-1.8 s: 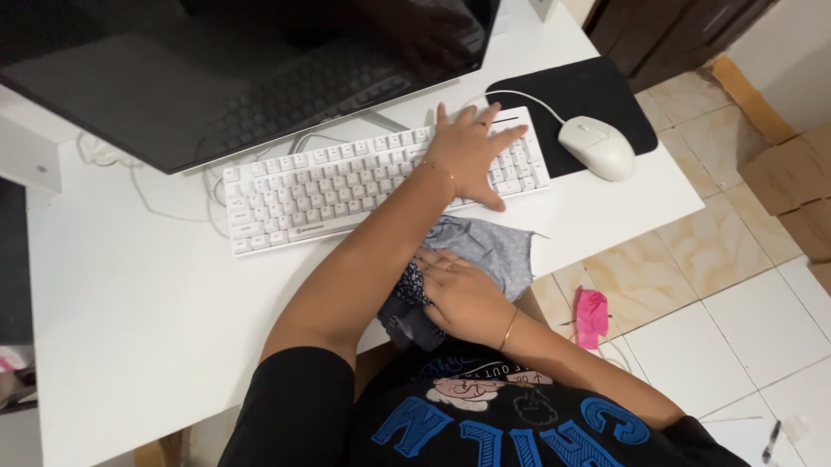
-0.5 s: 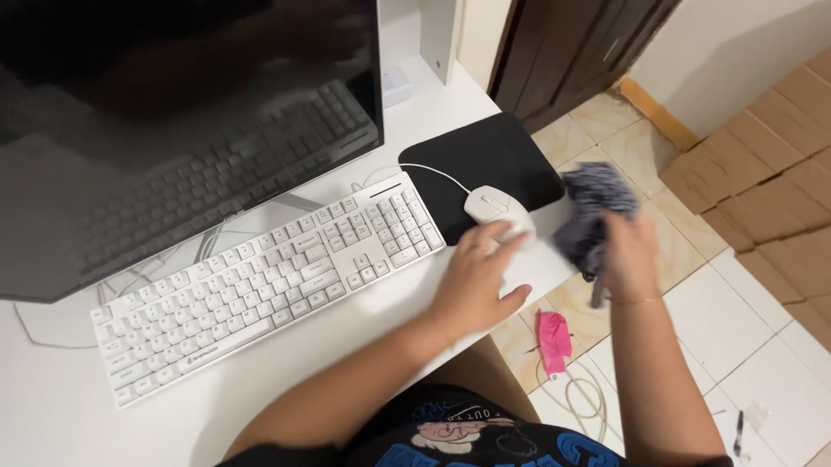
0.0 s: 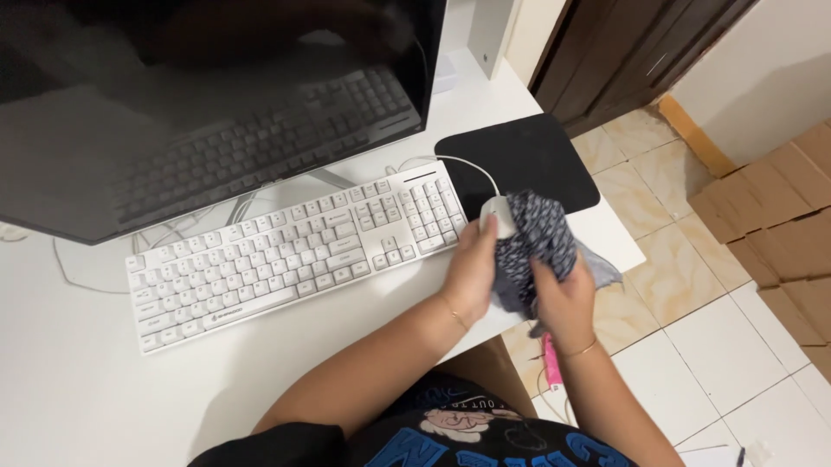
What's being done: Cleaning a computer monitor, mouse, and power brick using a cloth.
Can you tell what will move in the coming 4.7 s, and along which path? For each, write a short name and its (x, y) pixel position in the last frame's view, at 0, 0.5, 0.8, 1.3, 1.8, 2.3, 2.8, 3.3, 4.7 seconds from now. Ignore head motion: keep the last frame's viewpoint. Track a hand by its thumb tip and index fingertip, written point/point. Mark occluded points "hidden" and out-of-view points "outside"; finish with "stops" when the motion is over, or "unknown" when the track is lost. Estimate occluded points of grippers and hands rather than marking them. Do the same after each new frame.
dark blue patterned cloth: (539, 249) (521, 257) (442, 261) (432, 249) (420, 255) (427, 268) (424, 269) (424, 254) (457, 271)
white wired computer mouse: (499, 221) (438, 267) (416, 256) (413, 259) (409, 276) (407, 268) (409, 266) (409, 270) (421, 262)
left hand: (491, 211)/(496, 214) (414, 217)/(447, 225) (383, 210)/(429, 218) (392, 214)/(424, 228) (387, 223)/(421, 232) (386, 224)/(420, 238) (395, 224)/(425, 230) (388, 222)/(421, 228) (397, 216)/(413, 222)
right hand: (535, 260)/(538, 249) (550, 230)/(550, 211) (442, 280)/(435, 270) (417, 269)/(411, 253) (415, 262)/(403, 247) (422, 279)/(408, 265) (416, 276)/(404, 258) (417, 251)/(410, 233) (413, 305)/(435, 252)

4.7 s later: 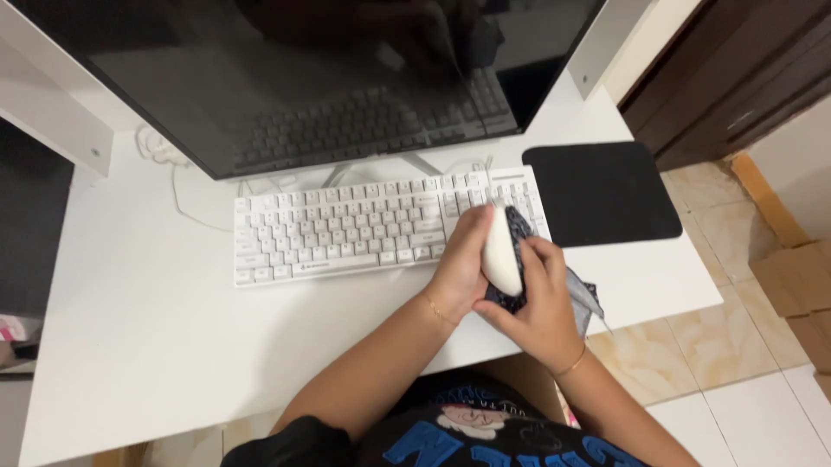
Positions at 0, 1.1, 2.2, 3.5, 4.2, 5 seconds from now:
dark blue patterned cloth: (535, 266) (537, 265) (526, 248) (497, 283) (510, 310) (496, 288)
white wired computer mouse: (501, 250) (506, 260) (503, 256) (476, 269) (491, 285) (469, 286)
left hand: (490, 203)/(498, 213) (492, 205)/(518, 204) (496, 207)/(532, 195) (444, 215)/(494, 229) (463, 244)/(485, 240) (461, 246)/(487, 251)
right hand: (486, 289)/(516, 244) (526, 290)/(529, 286) (506, 273)/(503, 264) (489, 315)/(471, 296) (520, 309)/(516, 270) (487, 305)/(486, 272)

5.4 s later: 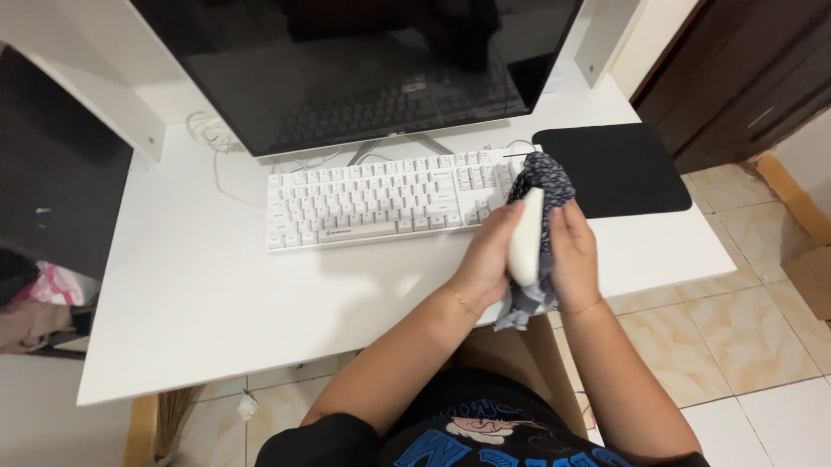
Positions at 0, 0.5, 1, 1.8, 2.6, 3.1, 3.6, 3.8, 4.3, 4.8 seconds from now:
dark blue patterned cloth: (545, 221) (626, 242) (646, 227) (569, 119) (565, 88) (568, 120) (623, 135) (645, 177) (629, 136) (589, 153)
white wired computer mouse: (526, 237) (616, 180) (620, 167) (625, 165) (617, 169) stops
white rectangular power brick: hidden (552, 72) (552, 72) (552, 72) hidden hidden (579, 74) (603, 92) (584, 166) (563, 169)
left hand: (525, 200)/(531, 207) (611, 160)/(575, 159) (606, 139)/(580, 149) (630, 221)/(625, 176) (596, 167)/(562, 153) (587, 164)/(554, 157) (608, 121)/(570, 125) (594, 97)/(579, 104) (569, 131)/(586, 144) (553, 130)/(573, 141)
right hand: (555, 217)/(549, 197) (619, 198)/(632, 197) (637, 183)/(642, 184) (587, 143)/(572, 125) (555, 118)/(558, 101) (543, 96)/(550, 76) (582, 104)/(603, 93) (606, 127)/(618, 121) (598, 149)/(596, 134) (575, 123)/(579, 112)

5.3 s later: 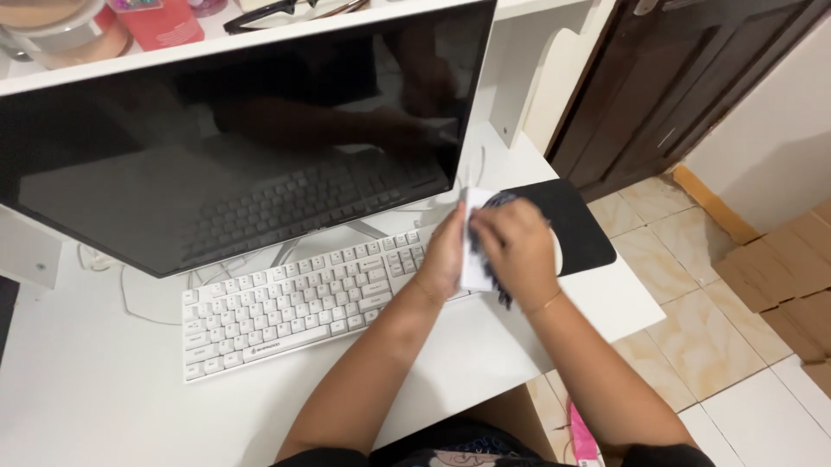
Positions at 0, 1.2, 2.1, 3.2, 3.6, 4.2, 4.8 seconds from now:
dark blue patterned cloth: (499, 240) (483, 301) (504, 250) (468, 326) (460, 335) (469, 284) (483, 282)
white rectangular power brick: (476, 240) (463, 267) (476, 254) (464, 253) (459, 256) (453, 255) (459, 251)
left hand: (460, 204)/(482, 213) (430, 225)/(457, 221) (467, 236)/(462, 214) (446, 233)/(452, 210) (447, 234)/(456, 210) (436, 230)/(456, 211) (455, 227)/(467, 220)
right hand: (477, 218)/(476, 208) (463, 261)/(466, 252) (488, 225)/(493, 222) (446, 278)/(457, 274) (439, 292)/(450, 287) (434, 320)/(428, 315) (448, 316)/(460, 305)

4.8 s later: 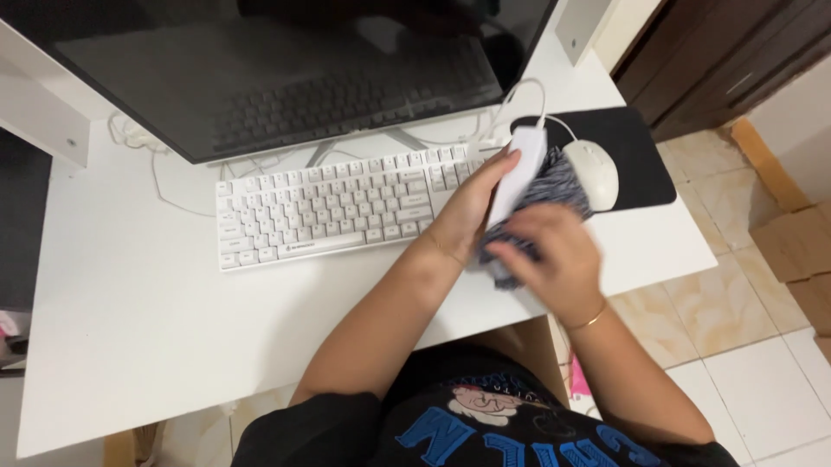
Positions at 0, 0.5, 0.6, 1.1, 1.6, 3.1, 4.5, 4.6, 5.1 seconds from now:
dark blue patterned cloth: (543, 208) (614, 205) (628, 183) (602, 113) (589, 109) (392, 256) (107, 291) (102, 292) (196, 294)
white rectangular power brick: (517, 173) (598, 103) (598, 88) (552, 53) (548, 39) (529, 70) stops
left hand: (512, 146)/(523, 143) (580, 83)/(583, 79) (580, 65)/(568, 72) (540, 65)/(536, 74) (566, 44)/(535, 58) (405, 336)/(382, 272) (193, 343)/(100, 319) (186, 340)/(96, 319) (287, 356)/(186, 312)
right hand: (497, 240)/(513, 230) (589, 153)/(623, 103) (592, 133)/(624, 97) (563, 80)/(565, 42) (559, 81)/(549, 45) (402, 306)/(390, 268) (129, 326)/(96, 288) (126, 327)/(88, 291) (221, 327)/(183, 293)

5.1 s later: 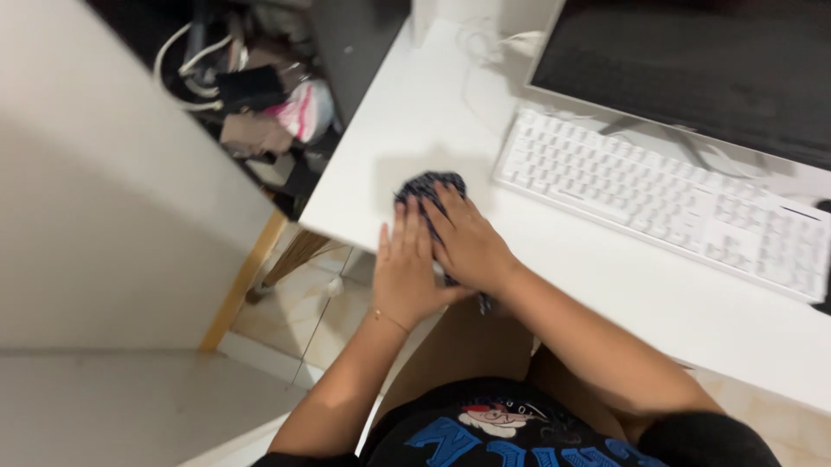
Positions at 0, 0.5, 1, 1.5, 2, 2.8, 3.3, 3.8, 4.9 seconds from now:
dark blue patterned cloth: (435, 208) (797, 297) (622, 172) (591, 206) outside (731, 285) (632, 208) outside outside
left hand: (474, 296)/(422, 216) (547, 202)/(529, 171) (528, 150)/(514, 145) (592, 258)/(585, 193) (671, 297)/(701, 235) (559, 261)/(561, 169) (569, 261)/(564, 162) (634, 107)/(636, 20) outside
right hand: (435, 243)/(427, 201) (818, 301)/outside (601, 188)/(607, 172) (601, 235)/(598, 219) (797, 285)/(815, 263) (686, 312)/(705, 292) (637, 209)/(640, 180) outside (745, 26)/outside

